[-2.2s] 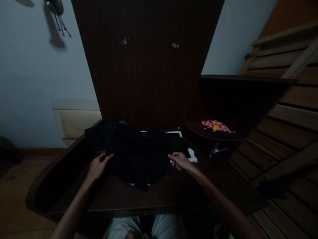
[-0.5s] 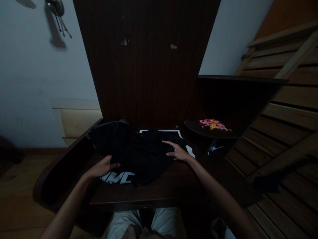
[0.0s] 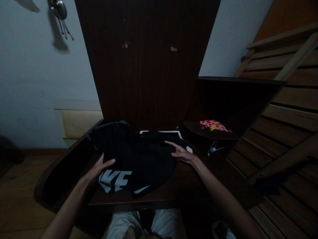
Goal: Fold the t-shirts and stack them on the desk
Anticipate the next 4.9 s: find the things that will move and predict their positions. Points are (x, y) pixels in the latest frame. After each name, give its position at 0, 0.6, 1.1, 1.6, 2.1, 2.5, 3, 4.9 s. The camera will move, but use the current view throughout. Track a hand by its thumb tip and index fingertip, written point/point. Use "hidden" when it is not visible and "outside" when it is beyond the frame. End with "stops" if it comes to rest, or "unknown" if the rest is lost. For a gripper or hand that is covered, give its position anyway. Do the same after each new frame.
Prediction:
black Nike t-shirt: (141, 161) (141, 163) (142, 166) (141, 166) (142, 167) (142, 166) (144, 161) (145, 172)
left hand: (116, 159)/(115, 151) (117, 160)/(115, 155) (113, 152)/(105, 148) unknown
right hand: (172, 155)/(165, 142) (171, 153)/(167, 148) (174, 161)/(170, 151) (177, 155)/(174, 154) (172, 141)/(172, 137) (175, 134)/(175, 134) (178, 131)/(179, 130) (182, 162)/(186, 167)

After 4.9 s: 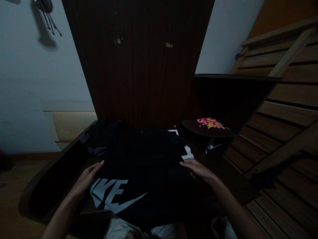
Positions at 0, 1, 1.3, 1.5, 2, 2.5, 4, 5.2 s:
left hand: (106, 162)/(105, 164) (104, 149)/(101, 144) (103, 139)/(99, 139) (107, 137)/(105, 130) (109, 149)/(117, 140) (109, 148)/(110, 141) (112, 145)/(110, 141) (124, 136)/(123, 129)
right hand: (180, 161)/(185, 166) (162, 145)/(160, 142) (160, 147)/(160, 143) (160, 147)/(160, 143) (160, 147)/(159, 143) (139, 136)/(139, 135) (122, 125)/(122, 122) (127, 126)/(124, 124)

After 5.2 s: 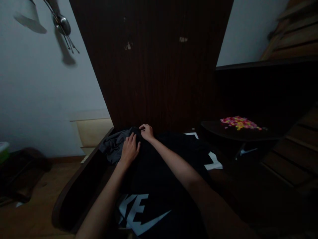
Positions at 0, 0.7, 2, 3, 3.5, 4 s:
left hand: (140, 143)/(139, 135) (145, 144)/(142, 136) (146, 145)/(142, 137) (145, 145)/(142, 136) (141, 144)/(140, 136) (139, 140)/(139, 135)
right hand: (142, 131)/(139, 130) (196, 144)/(200, 141) (188, 160)/(186, 156) (179, 135)/(179, 137) (179, 137)/(177, 137) (180, 135)/(180, 133)

